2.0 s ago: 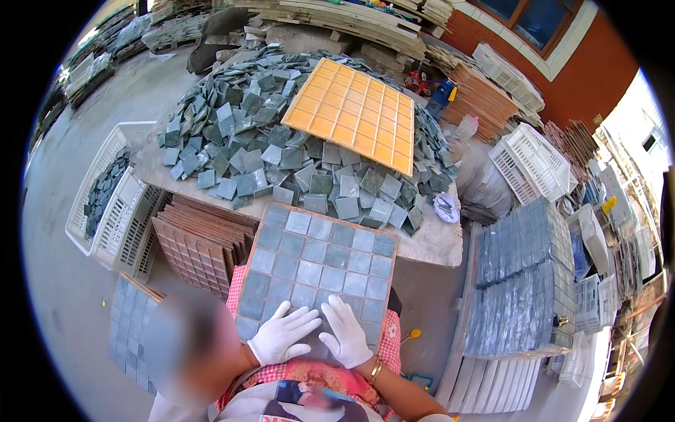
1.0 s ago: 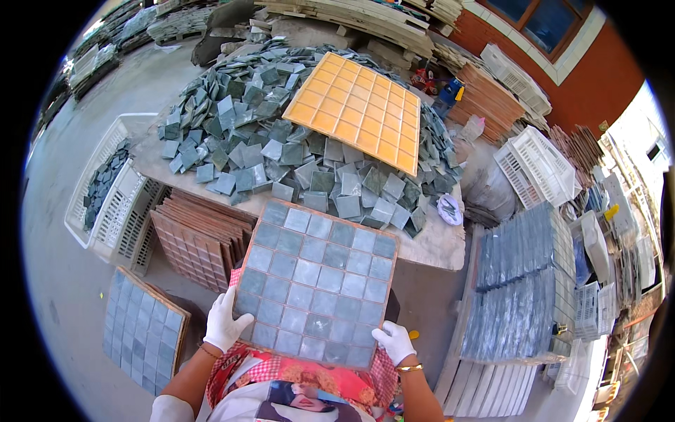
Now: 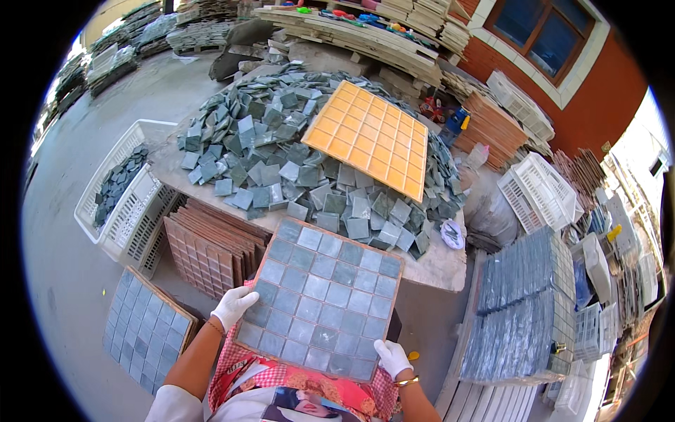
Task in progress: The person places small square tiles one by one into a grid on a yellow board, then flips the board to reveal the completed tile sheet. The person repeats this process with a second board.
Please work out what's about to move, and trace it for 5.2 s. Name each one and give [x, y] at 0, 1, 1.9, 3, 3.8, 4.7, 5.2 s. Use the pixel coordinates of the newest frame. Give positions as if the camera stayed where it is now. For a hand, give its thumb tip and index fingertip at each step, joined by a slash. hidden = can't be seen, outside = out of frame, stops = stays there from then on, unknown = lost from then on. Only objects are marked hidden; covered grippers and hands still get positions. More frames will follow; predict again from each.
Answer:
grid board filled with gray tiles: [322, 300] [316, 306] [320, 306] [205, 296] [148, 339] [145, 336] [141, 320]
left hand: [259, 293]/[261, 294] [257, 300]/[258, 304] [296, 306]/[289, 271] [163, 334]/[176, 329] [131, 381]/[147, 387] [130, 342]/[122, 342] [194, 336]/[193, 323]
right hand: [372, 343]/[373, 349] [378, 345]/[376, 340] [380, 357]/[390, 341] [279, 285]/[275, 281] [179, 329]/[185, 315] [226, 274]/[218, 277] [356, 214]/[336, 208]

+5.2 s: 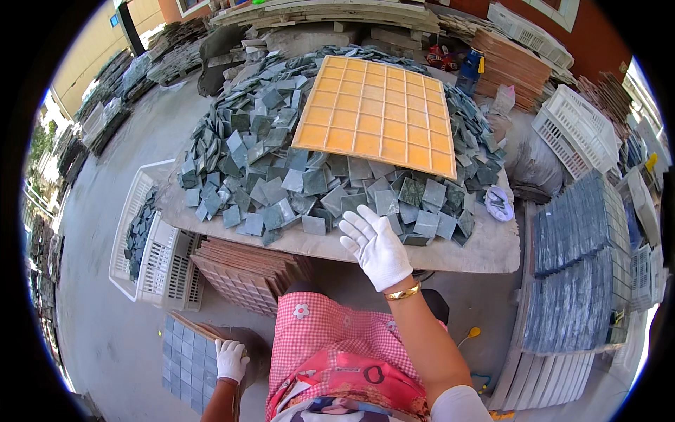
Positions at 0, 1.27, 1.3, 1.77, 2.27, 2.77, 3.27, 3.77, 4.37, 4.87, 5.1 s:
yellow grid board: [378, 112] [380, 323] [380, 321] [374, 305] [374, 315] [369, 307] [366, 314] stops
bunch of loose gray tiles: hidden hidden hidden hidden hidden [379, 204] [384, 189] [385, 203] [388, 216] [382, 275] [378, 282]
left hand: [249, 361]/[245, 349] [313, 336]/[320, 323] [314, 332]/[320, 320] [307, 312]/[314, 301] [307, 323]/[315, 316] [304, 309]/[303, 302] [320, 179]/[304, 155] [374, 224]/[366, 193] [379, 209]/[371, 183] [364, 315]/[369, 288] [361, 339]/[365, 302]
right hand: [383, 212]/[360, 206] [412, 367]/[402, 359] [411, 365]/[401, 357] [443, 371]/[426, 385] [440, 312]/[442, 297] [433, 304]/[448, 288] [449, 178]/[468, 170] [400, 200]/[412, 171] [388, 210]/[398, 180] [379, 327]/[379, 287] [414, 329]/[420, 315]

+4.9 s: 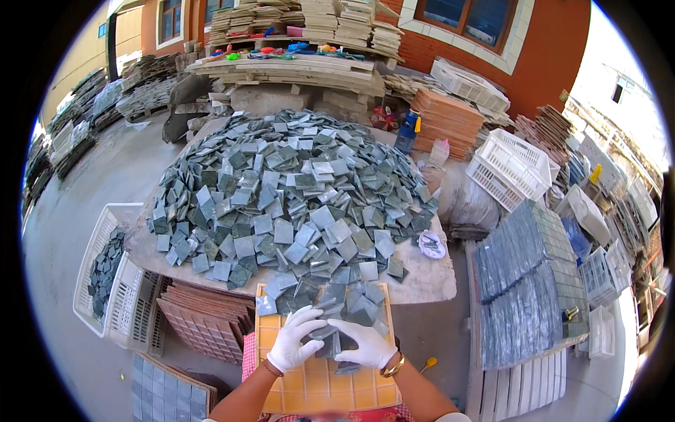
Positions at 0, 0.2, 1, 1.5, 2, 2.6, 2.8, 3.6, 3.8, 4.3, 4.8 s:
small gray stone tile: [347, 367] [347, 367] [352, 381] [340, 379] [140, 305] hidden hidden hidden hidden hidden hidden
dark square tile: hidden hidden hidden hidden hidden hidden [317, 368] [271, 401] stops
dark square tile: hidden hidden hidden hidden hidden hidden [318, 345] [316, 394] [348, 394] [388, 395] [380, 396]
left hand: [321, 345]/[322, 322] [322, 368]/[320, 336] [341, 391]/[348, 372] [334, 377]/[333, 369] [146, 317]/[148, 309] [325, 379]/[314, 356] [324, 376]/[311, 355] [276, 411]/[270, 389] [273, 412]/[268, 389] [267, 413]/[262, 389] [266, 411]/[263, 389]
right hand: [336, 354]/[331, 321] [367, 354]/[370, 343] [364, 341]/[370, 325] [389, 358]/[390, 348] [391, 350]/[389, 344] [335, 362]/[335, 340] [325, 355]/[318, 327] [323, 403]/[319, 382] [355, 403]/[353, 382] [393, 403]/[390, 384] [389, 400]/[387, 387]

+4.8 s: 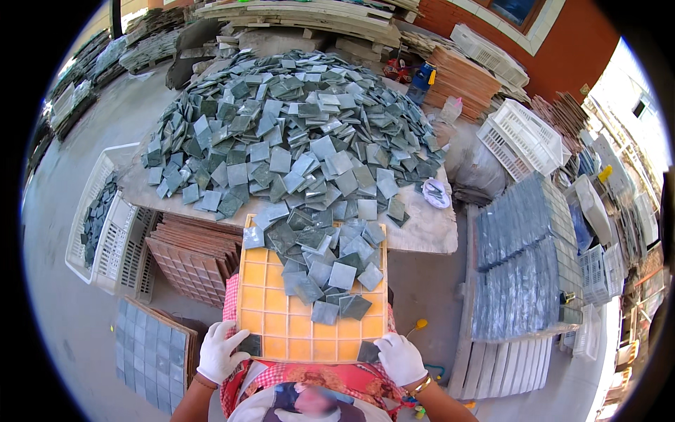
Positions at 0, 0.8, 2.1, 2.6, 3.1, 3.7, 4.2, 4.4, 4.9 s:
dark square tile: [325, 312] [325, 312] [300, 324] [278, 347] [277, 347] hidden hidden hidden hidden
dark square tile: hidden hidden [350, 333] [349, 348] stops
dark square tile: hidden hidden [350, 305] [350, 305] [350, 305] [354, 303] [345, 322] [333, 339] [320, 349]
left hand: [246, 358]/[245, 333] [248, 360]/[250, 334] [293, 336]/[296, 328] [278, 360]/[277, 333] [278, 358]/[276, 336] [335, 320]/[338, 293] [290, 359]/[291, 333] [295, 363]/[298, 337] [297, 362]/[298, 338]
right hand: [377, 357]/[376, 342] [376, 359]/[373, 338] [357, 343]/[355, 333] [351, 360]/[351, 337] [352, 336]/[357, 308] [356, 317]/[365, 292] [346, 328]/[343, 316] [339, 334]/[335, 324] [325, 359]/[325, 340]

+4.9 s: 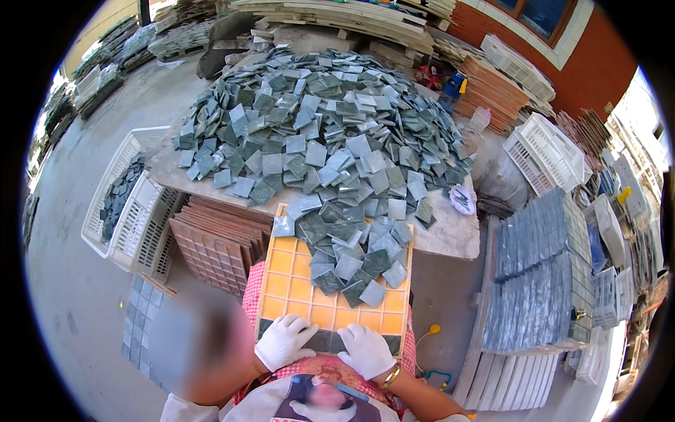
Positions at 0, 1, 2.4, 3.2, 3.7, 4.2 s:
dark square tile: hidden [384, 305] [398, 325] [382, 324] [373, 323] [371, 323]
small gray stone tile: hidden [330, 283] [253, 303] hidden hidden hidden
dark square tile: hidden hidden hidden [327, 277] [267, 309] [272, 307]
left hand: [312, 353]/[317, 329] [331, 297]/[327, 265] [251, 316]/[244, 291] [328, 290]/[326, 263] [273, 323]/[268, 295] [268, 306]/[275, 295]
right hand: [340, 353]/[343, 334] [397, 300]/[388, 293] [404, 324]/[406, 308] [350, 308]/[370, 286] [376, 331]/[376, 312] [372, 328]/[375, 309]

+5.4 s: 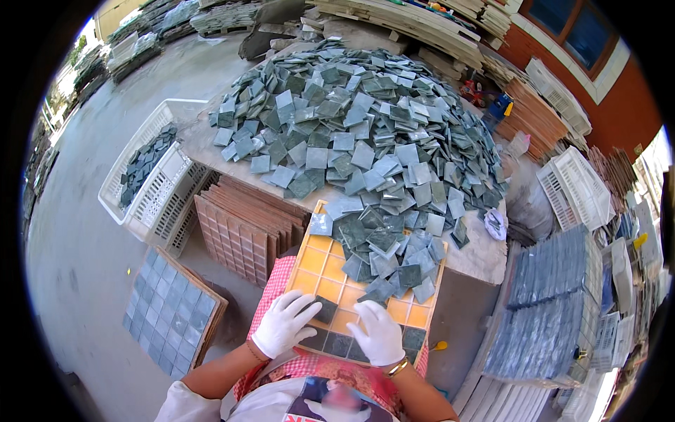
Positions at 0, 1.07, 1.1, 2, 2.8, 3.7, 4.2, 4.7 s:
dark square tile: [324, 310] [345, 323] [345, 323] [342, 321] [342, 321] [342, 321] hidden hidden
dark square tile: hidden [377, 288] [377, 290] [368, 326] hidden [365, 328] [365, 328] hidden
dark square tile: hidden hidden hidden hidden [418, 293] [401, 315] [390, 312] [393, 310]
left hand: [312, 331]/[317, 306] [332, 340]/[343, 308] [334, 339]/[344, 307] [315, 342]/[321, 313] [360, 356]/[379, 324] [357, 257]/[362, 225] [348, 333]/[359, 321] [360, 351]/[374, 323]
right hand: [348, 326]/[358, 305] [361, 318]/[373, 295] [369, 311]/[384, 288] [376, 323]/[371, 315] [411, 304]/[420, 288] [398, 328]/[404, 303] [392, 327]/[394, 308] [417, 324]/[422, 315]

